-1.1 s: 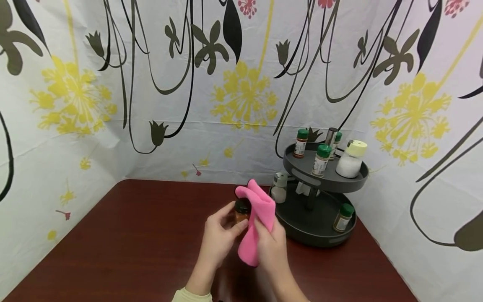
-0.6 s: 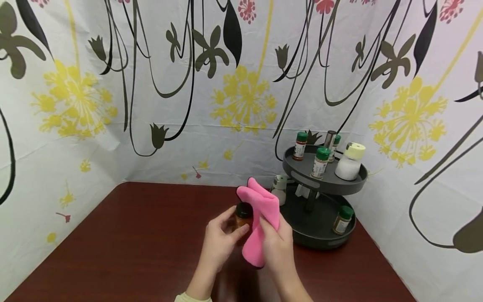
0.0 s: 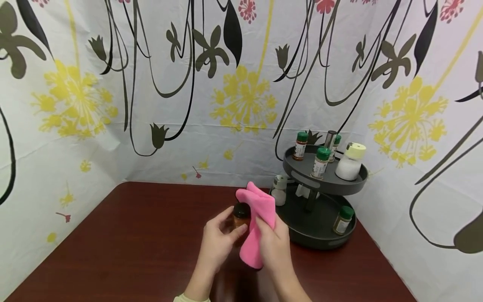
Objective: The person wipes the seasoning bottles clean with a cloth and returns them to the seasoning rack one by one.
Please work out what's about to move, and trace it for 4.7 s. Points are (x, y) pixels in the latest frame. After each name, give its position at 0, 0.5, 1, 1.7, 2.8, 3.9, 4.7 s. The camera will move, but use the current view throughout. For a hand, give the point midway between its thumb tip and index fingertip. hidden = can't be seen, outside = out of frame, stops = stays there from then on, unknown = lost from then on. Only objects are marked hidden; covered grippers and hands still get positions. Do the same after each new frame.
black-capped bottle of orange-brown spice: (241, 217) (235, 219) (239, 218) (237, 215) (232, 209) (231, 208) (227, 210)
pink cleaning cloth: (257, 221) (253, 248) (256, 246) (259, 245) (256, 244) (251, 244) (260, 237)
left hand: (248, 213) (239, 207) (244, 211) (242, 207) (236, 203) (236, 204) (231, 206)
right hand: (260, 212) (259, 228) (266, 227) (266, 227) (263, 226) (258, 227) (266, 222)

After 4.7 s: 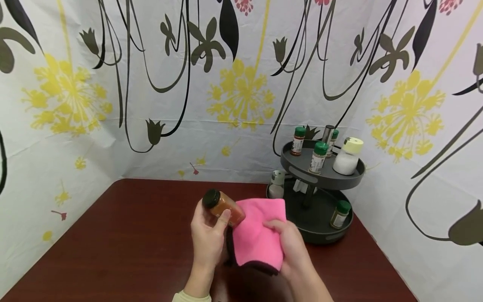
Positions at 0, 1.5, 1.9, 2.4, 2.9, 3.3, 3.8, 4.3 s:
black-capped bottle of orange-brown spice: (224, 207) (271, 195) (292, 197) (292, 203) (289, 207) stops
pink cleaning cloth: (258, 233) (297, 264) (306, 268) (307, 268) (300, 262) (291, 253) (275, 242) hidden
left hand: (229, 202) (277, 190) (294, 191) (295, 201) (284, 194) (249, 199) (219, 218) unknown
right hand: (264, 218) (307, 254) (316, 260) (317, 261) (308, 249) (298, 238) (283, 228) unknown

